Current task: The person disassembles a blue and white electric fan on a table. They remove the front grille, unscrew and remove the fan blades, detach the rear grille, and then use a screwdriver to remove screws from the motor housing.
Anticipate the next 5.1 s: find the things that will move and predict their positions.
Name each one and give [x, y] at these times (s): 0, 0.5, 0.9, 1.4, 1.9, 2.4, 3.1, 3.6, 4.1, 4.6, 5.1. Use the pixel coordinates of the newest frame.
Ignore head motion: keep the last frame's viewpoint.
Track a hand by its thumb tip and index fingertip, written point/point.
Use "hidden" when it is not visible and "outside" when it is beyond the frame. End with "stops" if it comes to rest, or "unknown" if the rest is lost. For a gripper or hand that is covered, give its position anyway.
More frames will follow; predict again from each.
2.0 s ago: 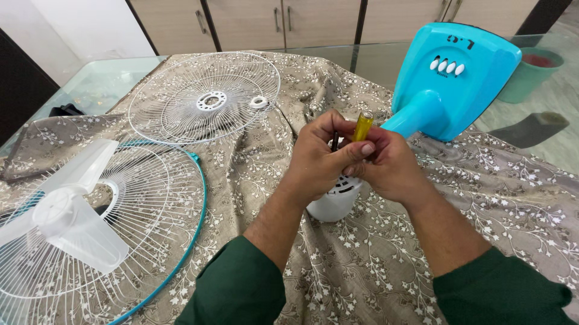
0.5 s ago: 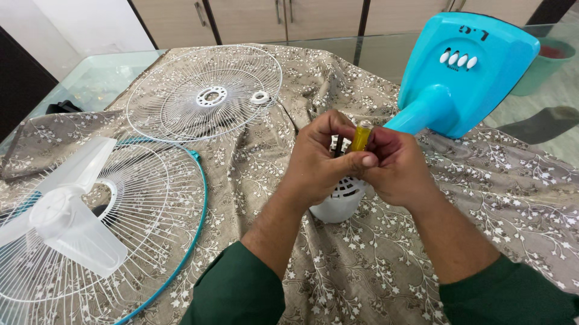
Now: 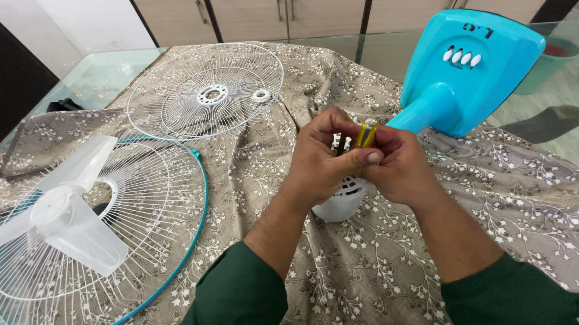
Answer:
yellow-handled screwdriver: [364, 141] [352, 134] [345, 134] [346, 133] [263, 130] [259, 185] [260, 184] [258, 183] [257, 183] [250, 180] [165, 246]
left hand: [378, 153]/[354, 142] [367, 146]/[347, 128] [355, 145]/[349, 128] [355, 141]/[359, 122] [233, 121]/[255, 109] [237, 174]/[252, 168] [239, 173]/[254, 168] [238, 172]/[255, 166] [237, 172]/[253, 165] [229, 171]/[245, 162] [143, 233]/[157, 222]
right hand: [350, 168]/[349, 148] [351, 168]/[357, 147] [355, 160]/[353, 143] [352, 158]/[341, 146] [353, 172]/[356, 161] [355, 177]/[362, 169] [349, 174]/[364, 166] [351, 162]/[365, 156] [349, 162]/[361, 151] [348, 190]/[355, 193] [231, 267]/[238, 253]

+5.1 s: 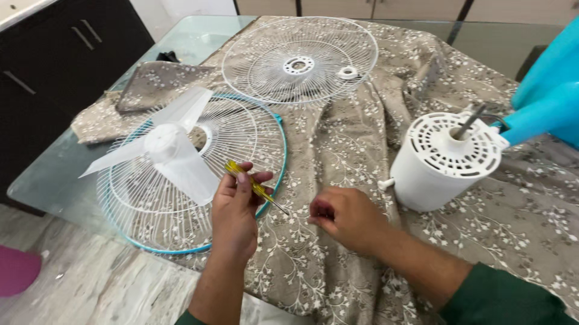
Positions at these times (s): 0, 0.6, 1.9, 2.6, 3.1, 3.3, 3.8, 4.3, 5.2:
yellow-handled screwdriver: [256, 188] [258, 219] [475, 70] [476, 74] [476, 75] [469, 75] [457, 76] [460, 85] [455, 94]
left hand: [242, 172]/[252, 166] [249, 205]/[257, 199] [417, 120]/[423, 102] [417, 125]/[425, 113] [418, 125]/[425, 113] [417, 126]/[424, 114] [464, 44]/[493, 15] [474, 69]/[478, 47] [476, 73]/[480, 52]
right hand: [309, 222]/[316, 212] [293, 205]/[295, 180] [470, 74]/[508, 29] [462, 82]/[501, 31] [455, 85]/[499, 33] [453, 88]/[481, 47] [446, 96]/[444, 78] [457, 93]/[462, 83] [463, 91]/[442, 92]

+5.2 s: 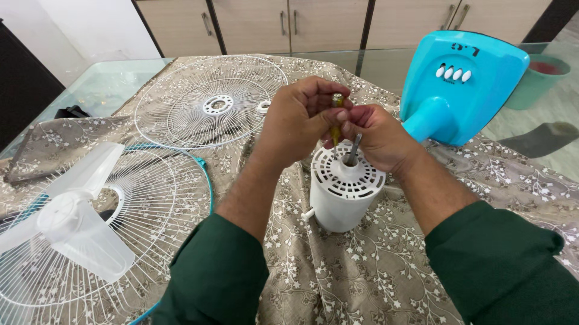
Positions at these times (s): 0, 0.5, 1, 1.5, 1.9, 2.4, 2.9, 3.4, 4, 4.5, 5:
yellow-handled screwdriver: [336, 128] [332, 107] [331, 123] [323, 119] [332, 111] [333, 120] [321, 116] [287, 141] [299, 166] [297, 127] [312, 125]
left hand: [343, 112]/[342, 94] [357, 100]/[328, 98] [337, 109]/[343, 97] [336, 98]/[313, 103] [347, 92]/[338, 91] [344, 107]/[334, 98] [317, 101]/[319, 88] [270, 126]/[271, 116] [266, 169]/[275, 162] [275, 107]/[284, 89] [308, 109]/[304, 85]
right hand: [342, 124]/[329, 126] [340, 111]/[324, 116] [333, 124]/[321, 131] [339, 132]/[327, 126] [335, 128]/[325, 130] [339, 119]/[324, 128] [354, 110]/[338, 118] [349, 104]/[337, 141] [356, 108]/[342, 140] [342, 126]/[344, 146] [338, 126]/[346, 145]

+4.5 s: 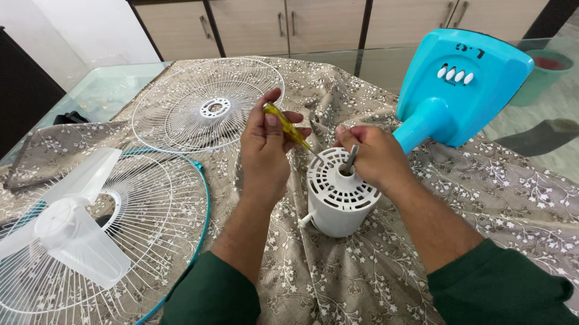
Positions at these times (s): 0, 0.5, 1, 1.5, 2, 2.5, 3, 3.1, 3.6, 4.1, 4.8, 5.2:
yellow-handled screwdriver: [292, 133] [308, 130] [296, 150] [299, 142] [299, 156] [294, 133] [322, 132] [326, 131] [323, 132] [324, 131] [326, 126] [320, 134]
left hand: [269, 112]/[278, 94] [303, 113]/[299, 89] [277, 130]/[273, 122] [296, 132]/[282, 116] [291, 146]/[280, 138] [291, 128]/[275, 101] [320, 123]/[320, 80] [322, 111]/[330, 79] [336, 106]/[310, 109] [325, 114]/[332, 100] [324, 102]/[323, 87] [329, 117]/[316, 103]
right hand: [338, 130]/[341, 150] [335, 130]/[343, 149] [336, 132]/[343, 150] [335, 132]/[344, 151] [335, 132]/[344, 150] [336, 138]/[351, 134] [331, 116]/[324, 117] [330, 116]/[324, 120] [328, 136]/[319, 120] [333, 130]/[321, 129] [329, 134]/[316, 128] [332, 134]/[315, 134]

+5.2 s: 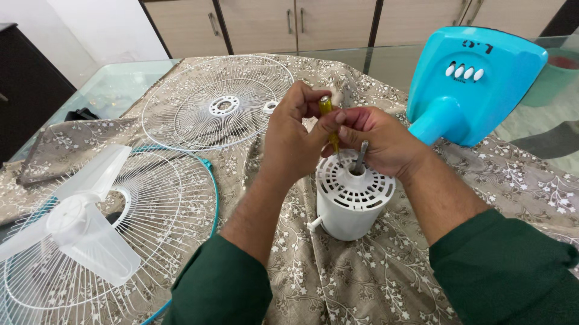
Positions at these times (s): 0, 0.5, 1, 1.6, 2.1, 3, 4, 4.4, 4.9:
yellow-handled screwdriver: [331, 130] [326, 120] [297, 146] [307, 177] [305, 209] [315, 153] [337, 142] [337, 141] [330, 144]
left hand: [341, 113]/[328, 98] [348, 105]/[322, 101] [284, 128]/[297, 122] [312, 173]/[302, 164] [311, 212]/[300, 210] [317, 143]/[304, 103] [342, 125]/[353, 100] [344, 134]/[348, 109] [360, 143]/[331, 121]
right hand: [343, 130]/[325, 130] [334, 135]/[327, 126] [341, 110]/[323, 119] [374, 103]/[354, 114] [353, 124]/[342, 131] [370, 150]/[377, 141] [327, 165]/[323, 137] [331, 164]/[325, 145] [333, 161]/[328, 147]

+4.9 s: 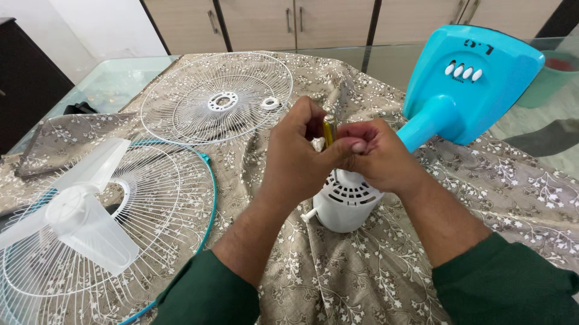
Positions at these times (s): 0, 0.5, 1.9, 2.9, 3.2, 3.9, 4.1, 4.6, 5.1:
left hand: [358, 139]/[331, 117] [347, 138]/[331, 125] [344, 134]/[331, 118] [336, 132]/[334, 114] [335, 129]/[333, 102] [348, 133]/[332, 118] [350, 131]/[334, 115] [344, 130]/[332, 104] [350, 135]/[334, 109]
right hand: [333, 157]/[328, 144] [341, 163]/[328, 137] [342, 153]/[329, 133] [344, 151]/[325, 140] [339, 157]/[328, 150] [344, 151]/[330, 137] [337, 155]/[336, 151] stops

